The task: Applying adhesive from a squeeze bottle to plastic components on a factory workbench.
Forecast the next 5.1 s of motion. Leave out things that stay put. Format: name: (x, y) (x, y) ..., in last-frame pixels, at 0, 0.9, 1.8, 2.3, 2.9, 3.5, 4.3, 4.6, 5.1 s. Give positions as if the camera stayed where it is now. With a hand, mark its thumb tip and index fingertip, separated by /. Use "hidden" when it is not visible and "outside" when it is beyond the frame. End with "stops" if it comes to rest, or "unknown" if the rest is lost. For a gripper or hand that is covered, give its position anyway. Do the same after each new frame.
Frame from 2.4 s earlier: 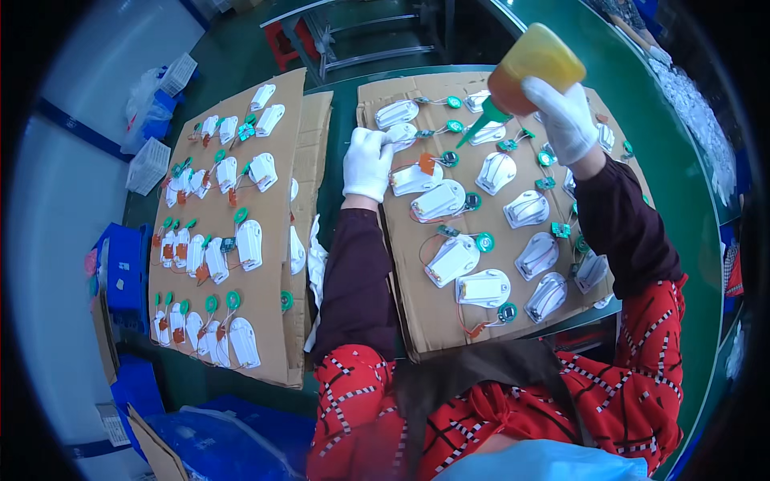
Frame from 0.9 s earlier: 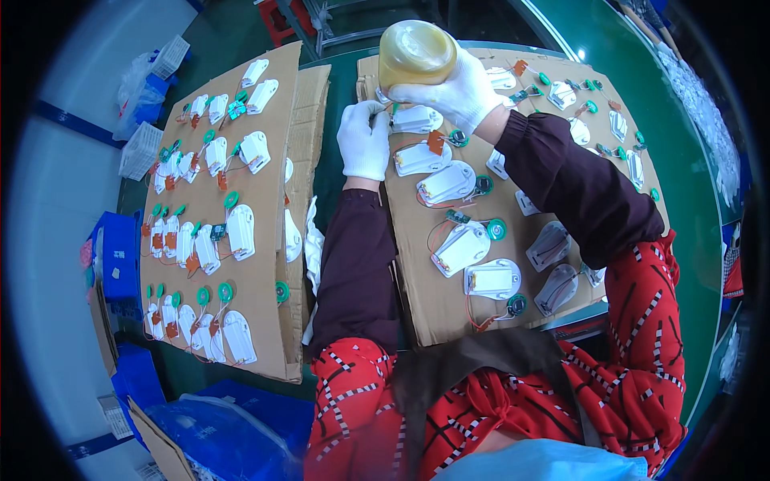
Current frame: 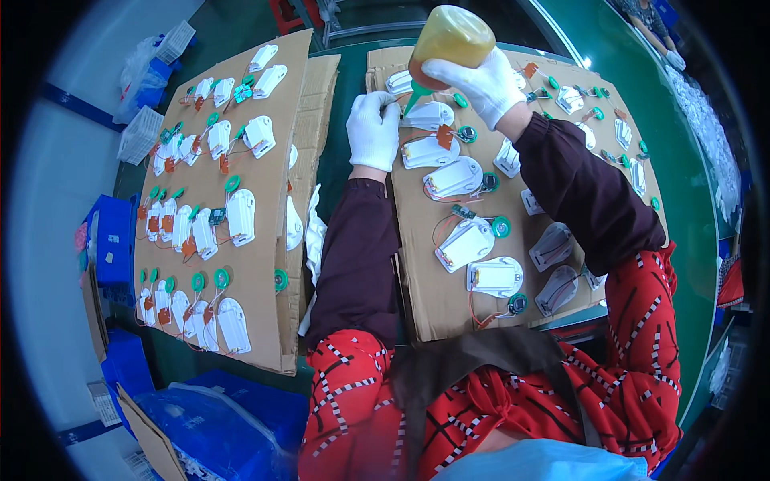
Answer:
squeeze bottle of amber glue with green nozzle: (450, 46) (445, 44) (443, 51) (497, 48) (543, 18) outside (491, 5) (471, 16) (461, 17)
white plastic housing with wired orange board: (399, 82) (399, 82) (399, 82) (399, 82) (421, 76) (424, 79) (449, 71) (444, 70) (430, 63)
left hand: (394, 105)/(391, 102) (394, 106)/(391, 102) (393, 106)/(390, 104) (384, 106)/(389, 94) (403, 80)/(397, 74) (396, 70)/(394, 67) (415, 69)/(411, 65) (412, 71)/(408, 69) (410, 74)/(404, 71)
right hand: (425, 68)/(434, 39) (419, 65)/(432, 34) (418, 84)/(431, 37) (475, 69)/(476, 38) (532, 25)/(528, 13) (470, 1)/outside (470, 16)/outside (446, 28)/(466, 6) (436, 33)/(455, 6)

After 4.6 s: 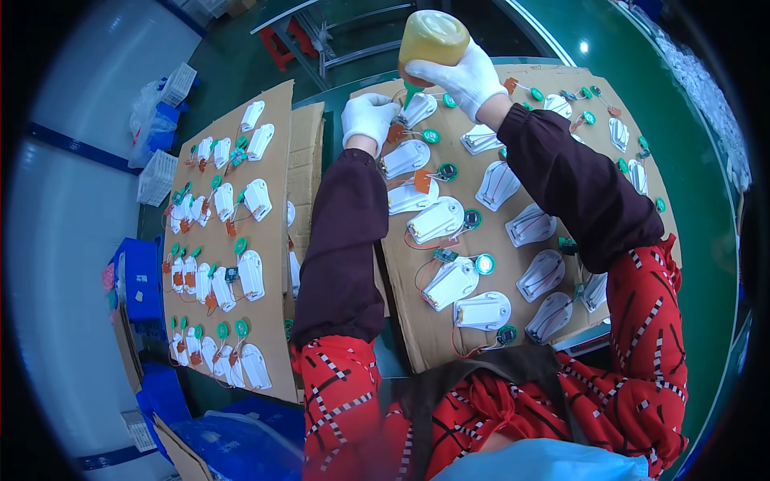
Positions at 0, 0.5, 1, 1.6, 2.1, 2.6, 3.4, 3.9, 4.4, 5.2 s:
squeeze bottle of amber glue with green nozzle: (432, 47) (423, 50) (424, 53) (426, 58) (432, 55) (435, 51) (435, 57) (467, 54) (722, 217) (660, 304)
white plastic housing with wired orange board: (417, 109) (401, 105) (420, 117) stops
left hand: (393, 108)/(389, 106) (391, 112)/(386, 109) (386, 114)/(384, 110) (385, 118)/(379, 116) (386, 121)/(381, 117) (387, 121)/(382, 118) (387, 121)/(383, 117) (387, 115)/(386, 110) (334, 100)/(324, 85) (518, 324)/(519, 313)

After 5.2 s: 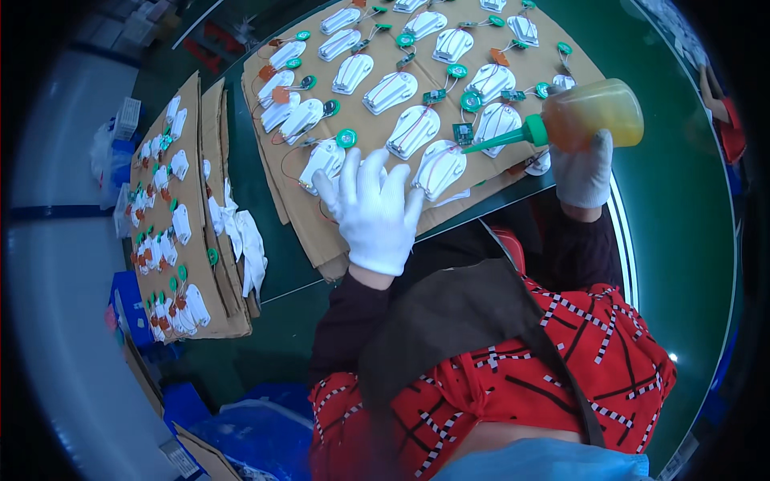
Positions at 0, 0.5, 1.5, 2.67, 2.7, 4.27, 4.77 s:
squeeze bottle of amber glue with green nozzle: (586, 118) (580, 112) (554, 122) (512, 136) (512, 139) (516, 135) (521, 144)
white plastic housing with wired green board: (439, 170) (439, 160) (440, 157) (427, 160) (427, 159) hidden (433, 154)
left hand: (415, 191)/(405, 174) (423, 179)/(417, 161) (411, 162)/(412, 155) (399, 160)/(393, 159) (400, 160)/(393, 159) unknown
right hand: (608, 137)/(582, 87) (601, 129)/(571, 83) (567, 143)/(543, 96) (477, 177)/(500, 104) (475, 180)/(498, 104) (478, 186)/(500, 106) (486, 191)/(507, 115)

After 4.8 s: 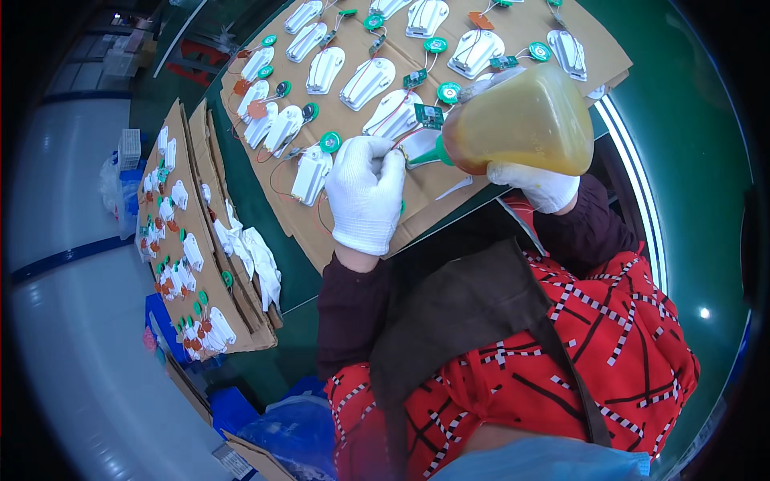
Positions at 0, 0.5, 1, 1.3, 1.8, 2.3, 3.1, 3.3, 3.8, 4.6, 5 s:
squeeze bottle of amber glue with green nozzle: (517, 123) (525, 118) (597, 77) (614, 56) (591, 47) (482, 52) (446, 77) (459, 78) (443, 65) (469, 103) (473, 100)
left hand: (396, 152)/(390, 154) (399, 158)/(395, 149) (361, 149)/(359, 131) (385, 134)/(382, 116) (375, 127)/(367, 129) (359, 122)/(358, 115) (359, 126)/(359, 124) (361, 127)/(361, 126) (357, 127)/(356, 120) stops
right hand: (484, 183)/(495, 90) (494, 168)/(509, 83) (623, 107)/(577, 39) (663, 81)/(596, 24) (629, 61)/(578, 18) (451, 100)/(460, 41) (420, 136)/(416, 56) (435, 133)/(431, 54) (419, 118)/(417, 53) (447, 154)/(438, 70) (456, 159)/(446, 63)

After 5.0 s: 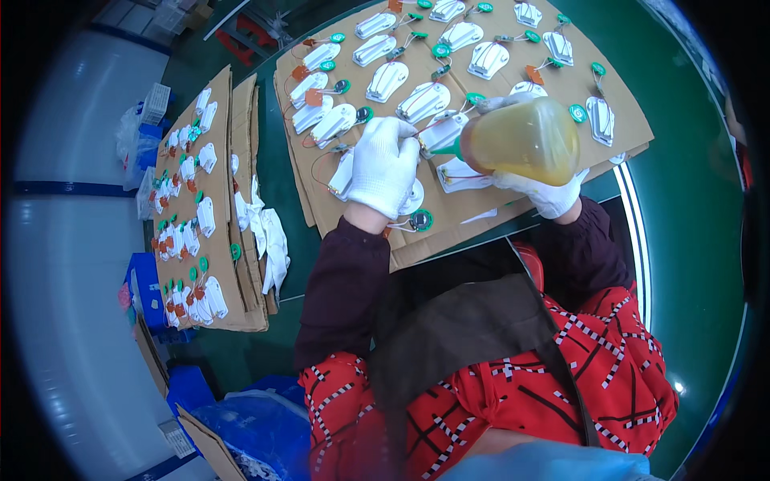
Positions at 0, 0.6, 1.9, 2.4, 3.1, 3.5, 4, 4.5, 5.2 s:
squeeze bottle of amber glue with green nozzle: (520, 141) (672, 137) (665, 123) (483, 31) (444, 37) (456, 42) (454, 30) (465, 41) (462, 45)
left hand: (407, 140)/(405, 132) (396, 124)/(398, 98) (401, 94)/(397, 87) (390, 97)/(388, 93) (387, 100)/(384, 93) (388, 102)/(386, 95) (394, 102)/(395, 98) stops
right hand: (494, 187)/(504, 105) (691, 161)/(666, 105) (683, 139)/(664, 98) (464, 63)/(463, 23) (422, 74)/(428, 31) (440, 76)/(442, 35) (439, 57)/(439, 26) (450, 76)/(448, 38) (447, 78)/(446, 42)

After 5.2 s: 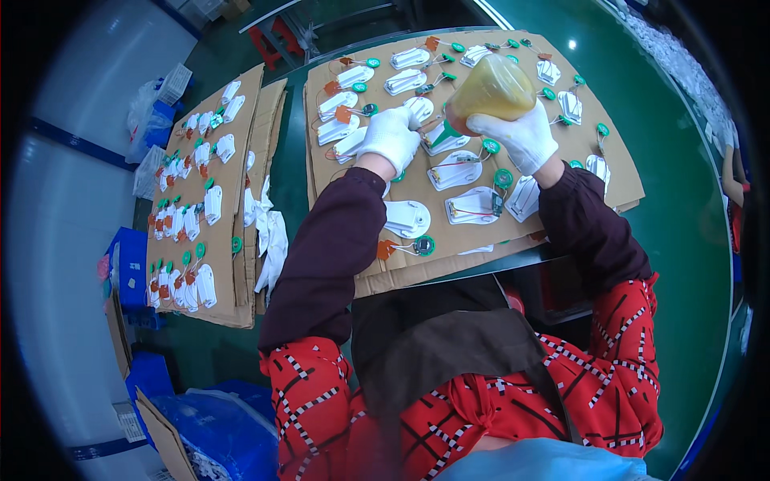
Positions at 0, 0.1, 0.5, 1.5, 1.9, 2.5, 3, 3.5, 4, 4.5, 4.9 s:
squeeze bottle of amber glue with green nozzle: (490, 94) (492, 95) (500, 86) (691, 131) (663, 129) (651, 106) (503, 23) (442, 49) (433, 53) (440, 59) (439, 53)
left hand: (413, 135)/(413, 129) (413, 135)/(413, 129) (416, 134)/(415, 129) (419, 102)/(397, 103) (403, 103)/(395, 101) (408, 100)/(398, 96) (399, 105)/(396, 105) (388, 111)/(387, 108) stops
right hand: (471, 121)/(475, 89) (473, 124)/(477, 91) (477, 111)/(483, 80) (698, 145)/(688, 107) (673, 150)/(663, 103) (658, 123)/(647, 80) (488, 43)/(483, 21) (423, 66)/(431, 45) (412, 79)/(423, 47) (422, 82)/(432, 51) (419, 75)/(429, 46)

